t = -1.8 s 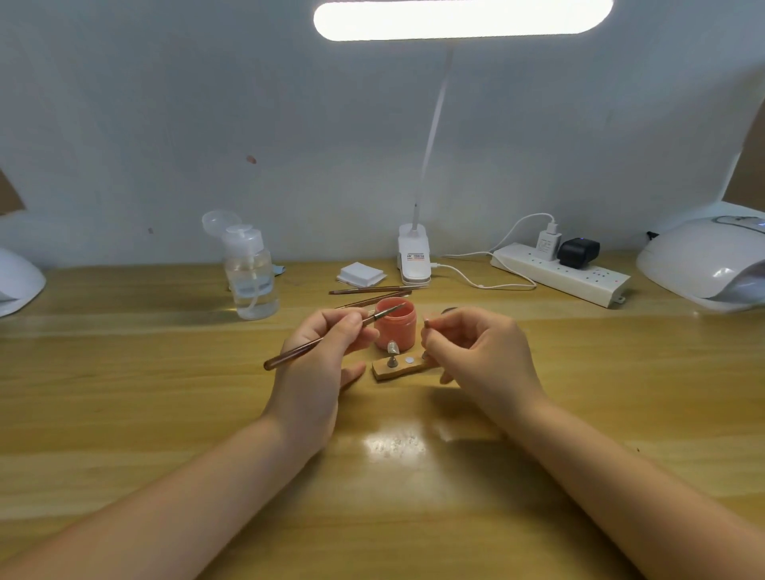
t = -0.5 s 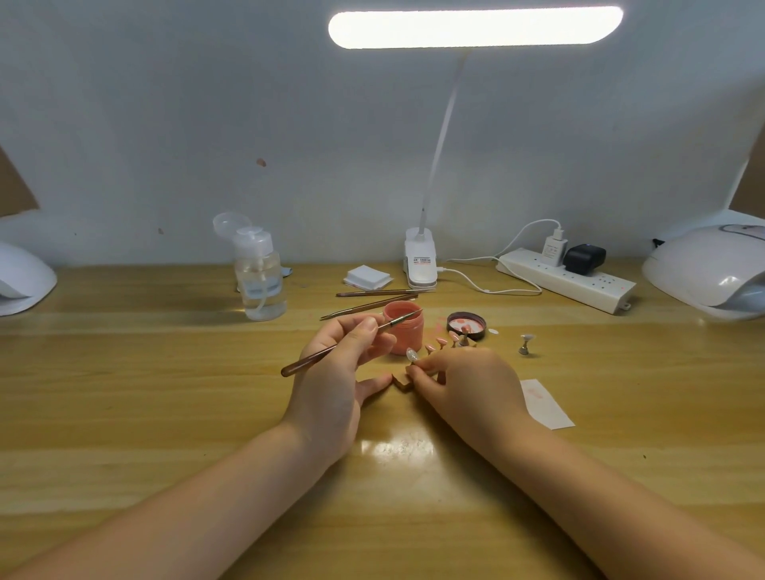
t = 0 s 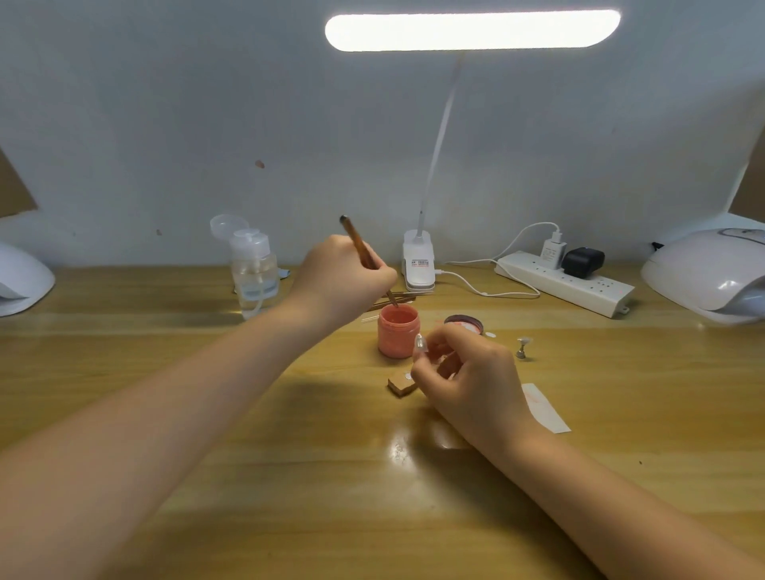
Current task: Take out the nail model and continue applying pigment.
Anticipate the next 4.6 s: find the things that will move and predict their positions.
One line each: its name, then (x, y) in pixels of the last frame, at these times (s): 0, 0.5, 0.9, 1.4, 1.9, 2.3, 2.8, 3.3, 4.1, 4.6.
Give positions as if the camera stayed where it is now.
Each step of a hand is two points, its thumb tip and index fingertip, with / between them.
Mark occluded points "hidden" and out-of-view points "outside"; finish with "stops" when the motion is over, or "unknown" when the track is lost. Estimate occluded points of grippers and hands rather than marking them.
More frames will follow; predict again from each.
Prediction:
brown-handled nail brush: (369, 263) (380, 274) (325, 278) (299, 277) (366, 323) (351, 339) (350, 330) (352, 323) (364, 334) (346, 333)
nail tip on small metal stand: (421, 347) (414, 343) (425, 326) (435, 307) (447, 272) (447, 277) (443, 287) (439, 293) (435, 295) (441, 295)
left hand: (379, 268)/(378, 284) (389, 292)/(388, 295) (338, 280)/(343, 281) (323, 263)/(329, 265) (397, 298)/(407, 282) (385, 309)/(401, 307) (384, 301)/(397, 304) (375, 299)/(392, 303) (392, 308)/(408, 305) (371, 309)/(393, 317)
right hand: (417, 353)/(420, 356) (417, 350)/(416, 348) (424, 336)/(420, 324) (431, 317)/(432, 306) (449, 285)/(451, 268) (447, 287)/(447, 274) (440, 292)/(437, 286) (436, 301)/(432, 292) stops

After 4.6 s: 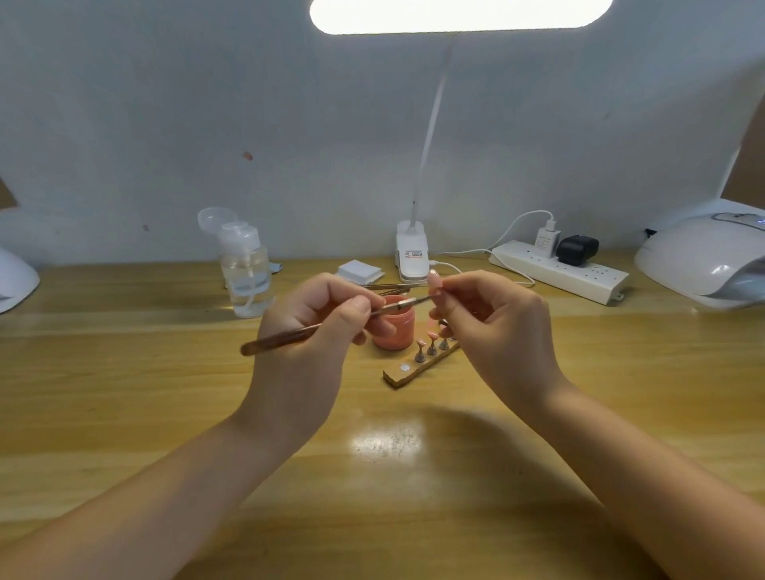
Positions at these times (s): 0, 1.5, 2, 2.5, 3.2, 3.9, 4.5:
brown-handled nail brush: (338, 324) (379, 272) (312, 281) (342, 311) (351, 330) (358, 338) (345, 331)
nail tip on small metal stand: (435, 283) (431, 312) (427, 315) (425, 298) (426, 291) (428, 288) (435, 286)
left hand: (363, 299)/(386, 307) (381, 280)/(385, 285) (320, 282)/(329, 286) (361, 287)/(382, 285) (372, 300)/(393, 289) (379, 311)/(399, 299) (366, 302)/(392, 301)
right hand: (435, 290)/(431, 282) (432, 320)/(432, 315) (429, 325)/(429, 319) (426, 306)/(424, 298) (430, 304)/(429, 292) (432, 302)/(432, 289) (433, 296)/(431, 294)

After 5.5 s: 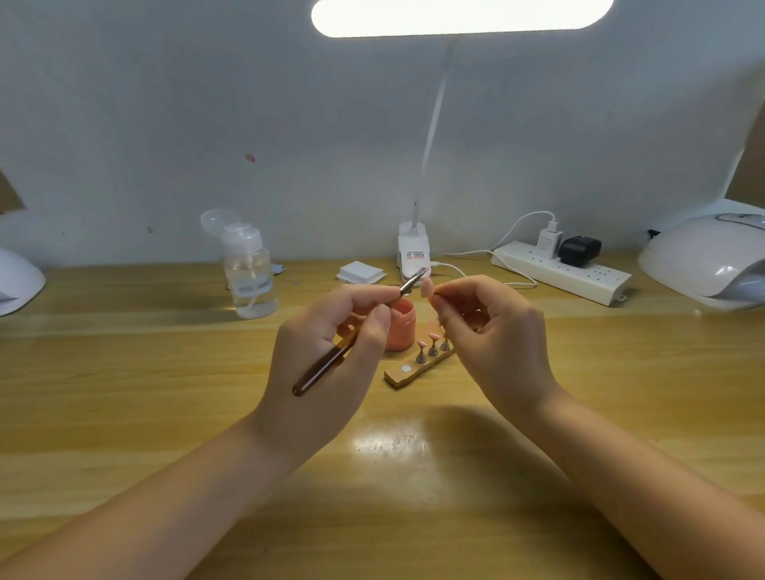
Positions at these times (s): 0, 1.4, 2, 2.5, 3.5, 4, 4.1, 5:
brown-handled nail brush: (360, 331) (339, 332) (347, 321) (354, 335) (344, 325) (346, 322) (339, 329) (348, 338)
left hand: (384, 304)/(406, 290) (361, 311)/(392, 310) (366, 295)/(393, 295) (377, 312)/(402, 311) (362, 296)/(389, 303) (360, 298)/(388, 307) (358, 304)/(387, 318) (378, 304)/(397, 307)

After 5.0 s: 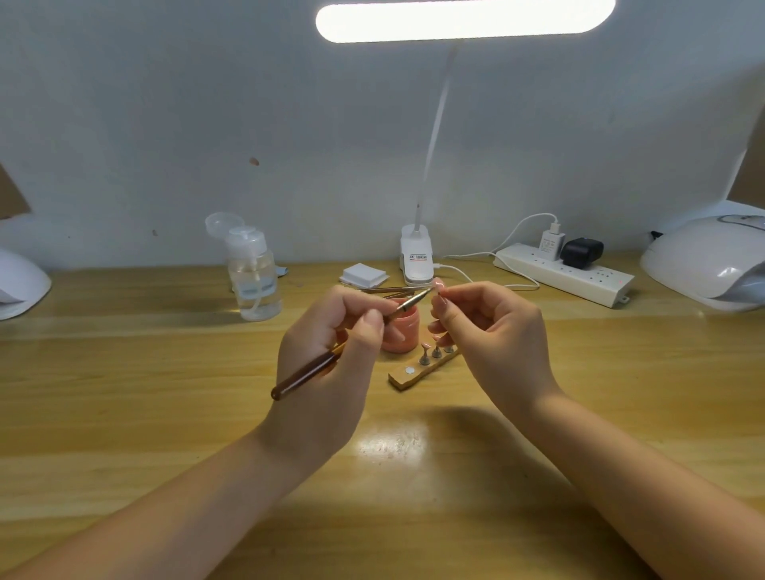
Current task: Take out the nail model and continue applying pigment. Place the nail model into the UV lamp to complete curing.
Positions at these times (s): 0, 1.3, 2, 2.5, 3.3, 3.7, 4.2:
brown-handled nail brush: (354, 341) (347, 339) (329, 324) (341, 344) (358, 348) (349, 350) (335, 336)
nail tip on small metal stand: (439, 289) (436, 292) (421, 327) (400, 358) (408, 360) (398, 362) (387, 352)
left hand: (383, 307)/(401, 310) (366, 314)/(394, 321) (344, 296)/(363, 296) (353, 317)/(367, 314) (380, 326)/(389, 337) (373, 323)/(384, 333) (352, 307)/(366, 314)
right hand: (436, 302)/(436, 295) (436, 305)/(434, 300) (419, 337)/(418, 331) (400, 354)/(402, 359) (469, 355)/(476, 347) (460, 355)/(466, 348) (463, 371)/(472, 363)

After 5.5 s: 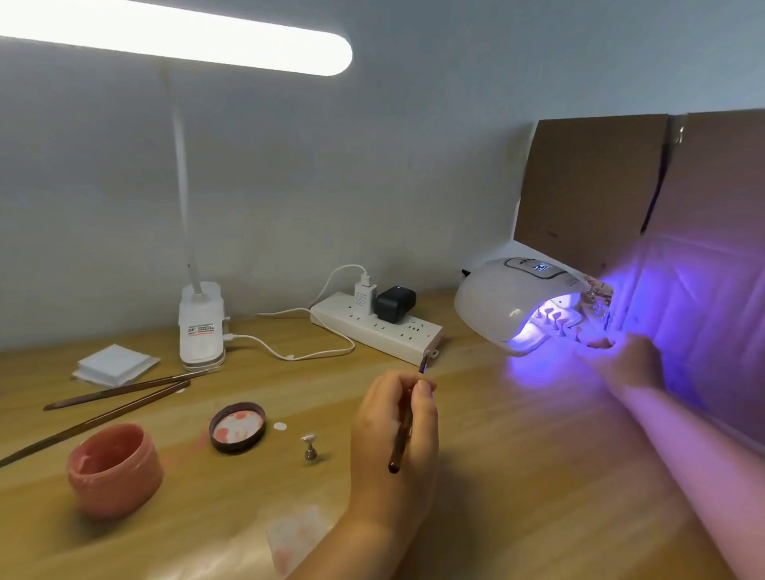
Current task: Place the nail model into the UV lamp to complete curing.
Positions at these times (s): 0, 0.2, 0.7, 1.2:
brown-handled nail brush: (408, 416) (403, 414) stops
wooden nail stand holder with nail tips: (568, 334) (556, 322) (533, 320) (533, 320)
right hand: (565, 346)/(584, 358) (538, 329)/(553, 338) (551, 290)/(559, 296) (530, 264)/(520, 261)

